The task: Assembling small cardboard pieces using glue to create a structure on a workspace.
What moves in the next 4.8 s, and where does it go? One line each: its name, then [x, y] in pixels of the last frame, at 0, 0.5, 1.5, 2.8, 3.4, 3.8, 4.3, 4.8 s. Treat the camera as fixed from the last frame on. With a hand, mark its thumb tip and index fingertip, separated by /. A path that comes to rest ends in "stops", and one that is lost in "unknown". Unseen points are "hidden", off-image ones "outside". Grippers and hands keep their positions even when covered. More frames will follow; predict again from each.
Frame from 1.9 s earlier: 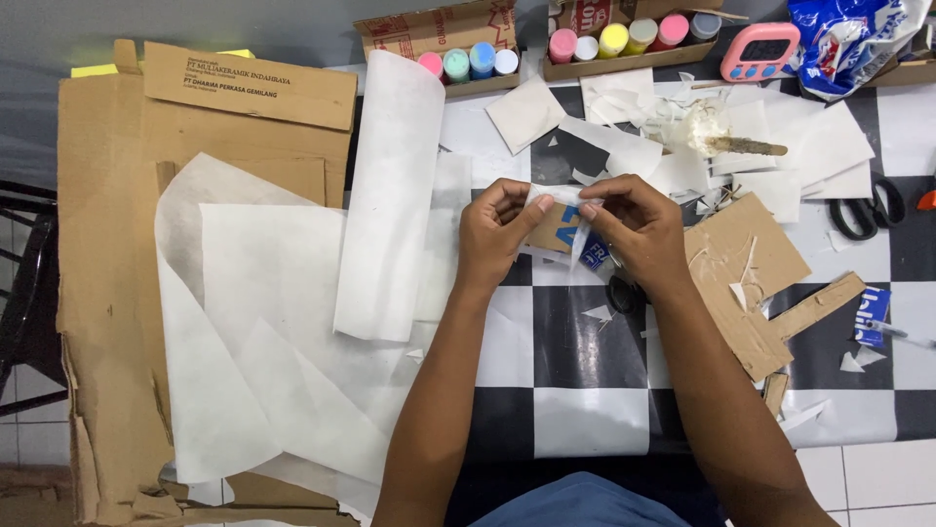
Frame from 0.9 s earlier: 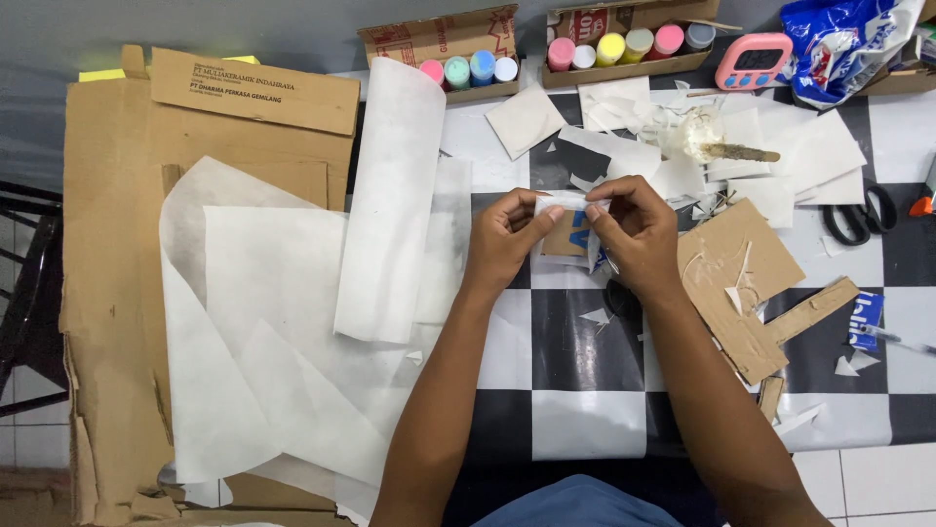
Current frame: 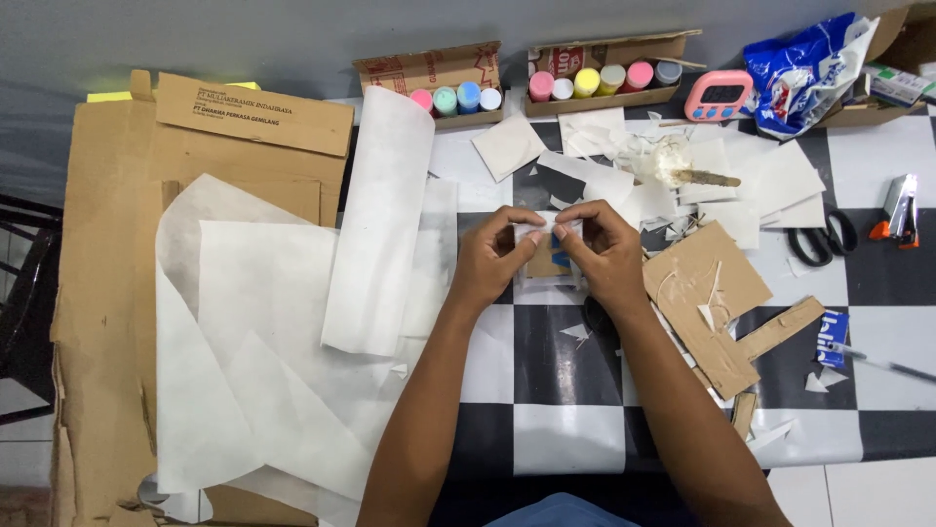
right hand: [558, 231]/[561, 220] [557, 231]/[558, 223] [558, 224]/[561, 220] [564, 224]/[575, 198] [552, 227]/[556, 216] stops

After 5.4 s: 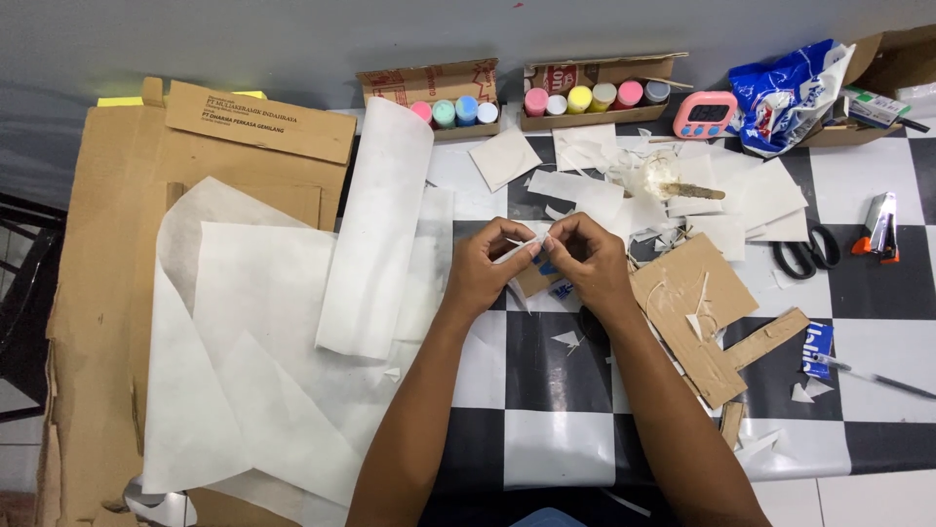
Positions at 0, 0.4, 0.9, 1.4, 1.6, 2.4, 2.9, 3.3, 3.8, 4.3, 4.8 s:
small cardboard square wrapped in white paper: [535, 269] [533, 268] [536, 269] [527, 259] [531, 259] [530, 229] [531, 237] [526, 238] [522, 241] [525, 254] [521, 265]
left hand: [541, 248]/[535, 236] [539, 245]/[534, 232] [542, 248]/[536, 235] [520, 234]/[510, 214] [513, 235]/[509, 214] [500, 226]/[491, 212] [517, 253]/[545, 234] [538, 254]/[557, 236] [539, 253]/[549, 243] [538, 253]/[548, 263] [535, 233]/[529, 281]
right hand: [542, 240]/[546, 237] [546, 237]/[544, 235] [552, 234]/[547, 237] [548, 235]/[542, 230] [539, 246]/[543, 228] [558, 241]/[562, 199] [556, 234]/[575, 215] [554, 232]/[557, 225] [551, 236]/[553, 226] [548, 253]/[544, 229] [536, 265]/[533, 244]

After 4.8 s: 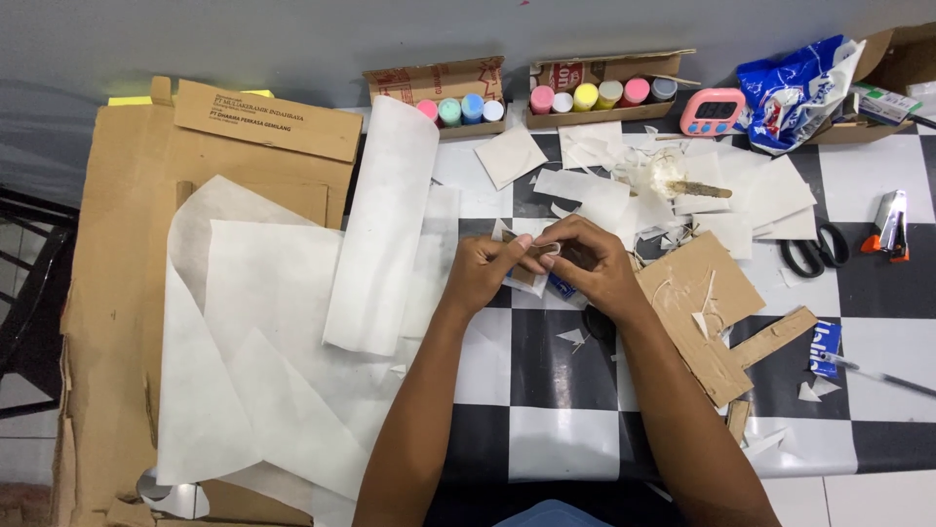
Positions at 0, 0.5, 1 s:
left hand: [540, 228]/[534, 275] [530, 243]/[538, 262] [529, 244]/[533, 267]

